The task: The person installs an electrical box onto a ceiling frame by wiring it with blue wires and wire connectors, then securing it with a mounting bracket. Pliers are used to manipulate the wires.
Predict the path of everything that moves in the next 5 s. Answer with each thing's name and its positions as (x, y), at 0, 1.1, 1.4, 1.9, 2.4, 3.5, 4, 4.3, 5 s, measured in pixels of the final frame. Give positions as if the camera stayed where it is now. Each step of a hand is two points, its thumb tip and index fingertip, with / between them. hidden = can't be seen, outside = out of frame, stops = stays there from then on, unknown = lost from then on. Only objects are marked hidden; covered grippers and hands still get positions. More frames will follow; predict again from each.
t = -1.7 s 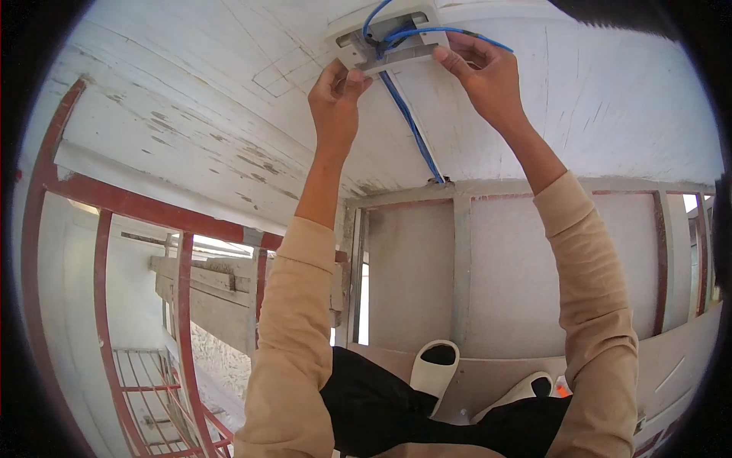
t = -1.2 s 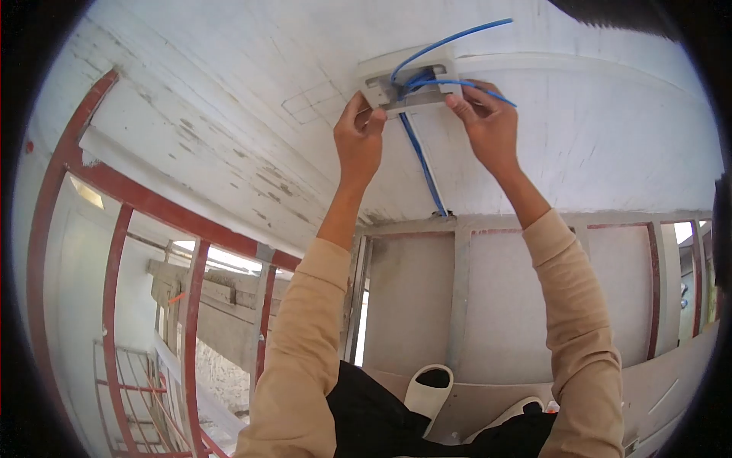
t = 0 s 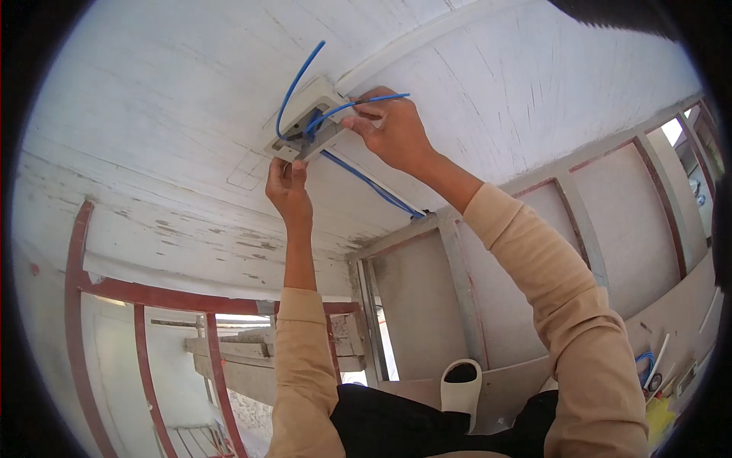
left hand: (297, 157)/(292, 148) (284, 149)/(288, 147) (284, 149)/(280, 141) (284, 151)/(285, 144) (286, 156)/(281, 142) (295, 161)/(284, 149) (291, 155)/(283, 150) (289, 156)/(297, 152) (295, 156)/(296, 150)

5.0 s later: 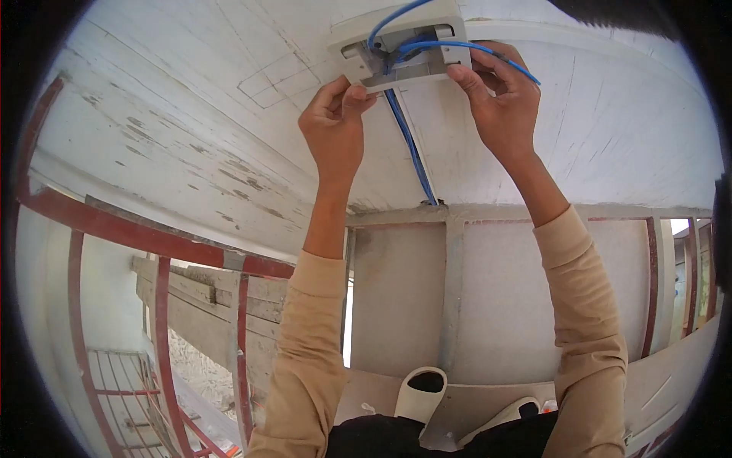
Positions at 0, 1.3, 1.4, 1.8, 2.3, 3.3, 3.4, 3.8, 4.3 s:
left hand: (358, 82)/(357, 77) (354, 84)/(360, 86) (359, 83)/(362, 86) (356, 79)/(360, 87) (357, 80)/(363, 100) (397, 87)/(344, 29) (408, 82)/(347, 28) (385, 88)/(349, 23) (389, 85)/(347, 27)
right hand: (449, 69)/(465, 53) (452, 68)/(462, 59) (455, 66)/(464, 56) (461, 66)/(465, 62) (464, 61)/(466, 59) (459, 55)/(463, 56) (457, 54)/(463, 54) (455, 54)/(461, 56) (455, 78)/(461, 73)

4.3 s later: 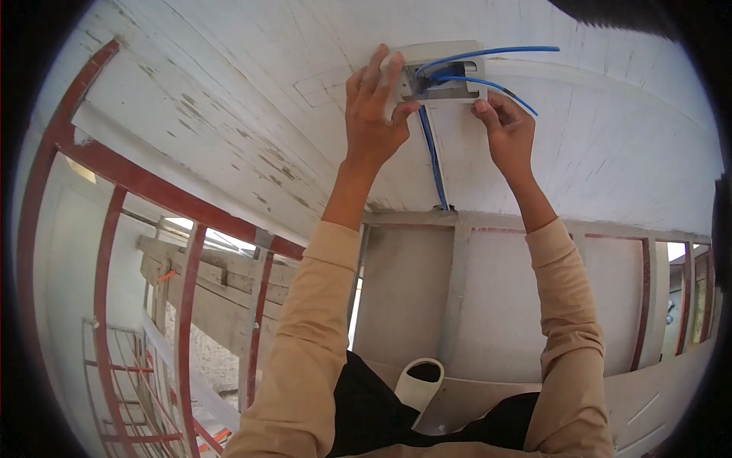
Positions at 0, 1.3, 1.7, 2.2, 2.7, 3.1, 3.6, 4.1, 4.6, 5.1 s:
left hand: (424, 103)/(400, 55) (416, 105)/(393, 56) (409, 103)/(398, 57) (411, 106)/(397, 57) (426, 107)/(396, 56) (417, 98)/(401, 55) unknown

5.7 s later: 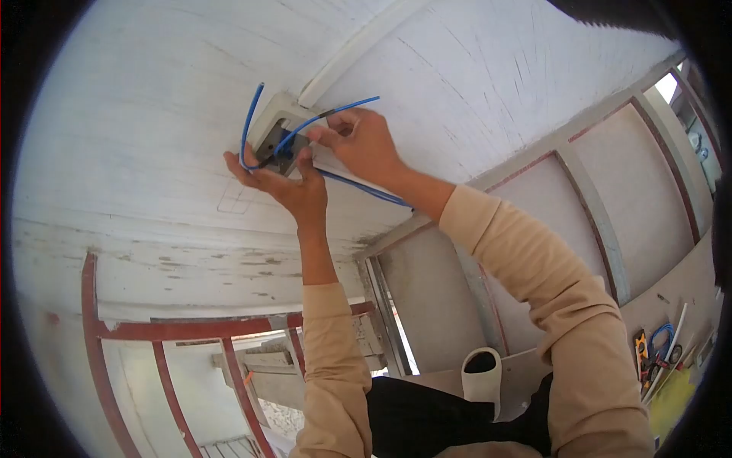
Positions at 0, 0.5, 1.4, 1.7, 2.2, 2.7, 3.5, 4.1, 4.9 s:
white plastic electrical box: (281, 136) (277, 142) (277, 139) (275, 141) (276, 141) (274, 143) (274, 145) (265, 155) (275, 151)
blue electrical wires: (289, 134) (289, 134) (289, 134) (289, 134) (289, 134) (289, 134) (289, 134) (289, 134) (274, 144)
left hand: (305, 146)/(241, 143) (262, 179)/(236, 170) (199, 194)/(210, 173) (192, 195)/(199, 180) (232, 182)/(239, 167) (260, 174)/(227, 167) (301, 156)/(238, 154) (292, 167)/(236, 161) (275, 162)/(259, 161)
right hand: (309, 134)/(337, 141) (308, 133)/(331, 126) (306, 134)/(334, 118) (309, 135)/(333, 121) (308, 136)/(334, 117) (308, 138)/(331, 113) (319, 132)/(266, 113) (290, 103)/(267, 92) (275, 136)/(259, 134)

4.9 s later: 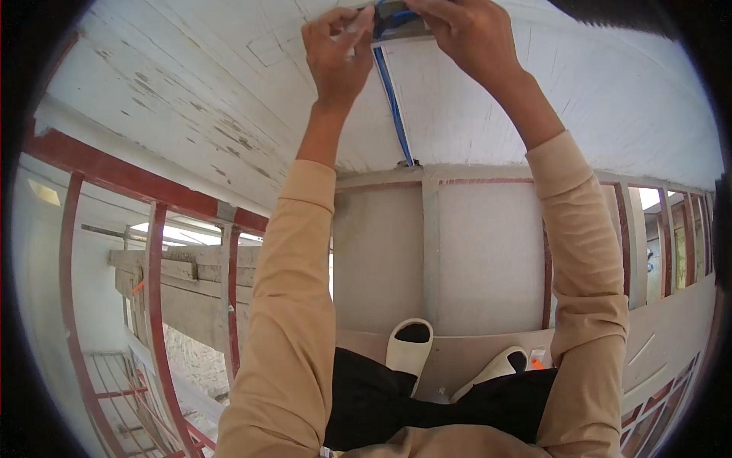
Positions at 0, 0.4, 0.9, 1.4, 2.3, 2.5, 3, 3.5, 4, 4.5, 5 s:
blue electrical wires: (400, 13) (388, 27) (402, 20) (403, 17) (398, 16) (397, 16) (414, 10) (415, 15) (417, 12) (416, 17) (418, 22)
left hand: (379, 28)/(374, 14) (366, 20)/(362, 7) (377, 18)/(377, 8) (375, 15)/(375, 11) (372, 16)/outside (375, 19)/outside (375, 15)/outside (387, 16)/(386, 4) (389, 22)/(398, 10) (388, 22)/(392, 8) (384, 21)/(393, 4)
right hand: (426, 7)/outside outside outside (428, 11)/outside (417, 10)/outside (411, 3)/outside (434, 28)/(436, 17) (423, 34)/(420, 40) (420, 36)/(427, 25) (417, 36)/(423, 32) (419, 35)/(417, 48)

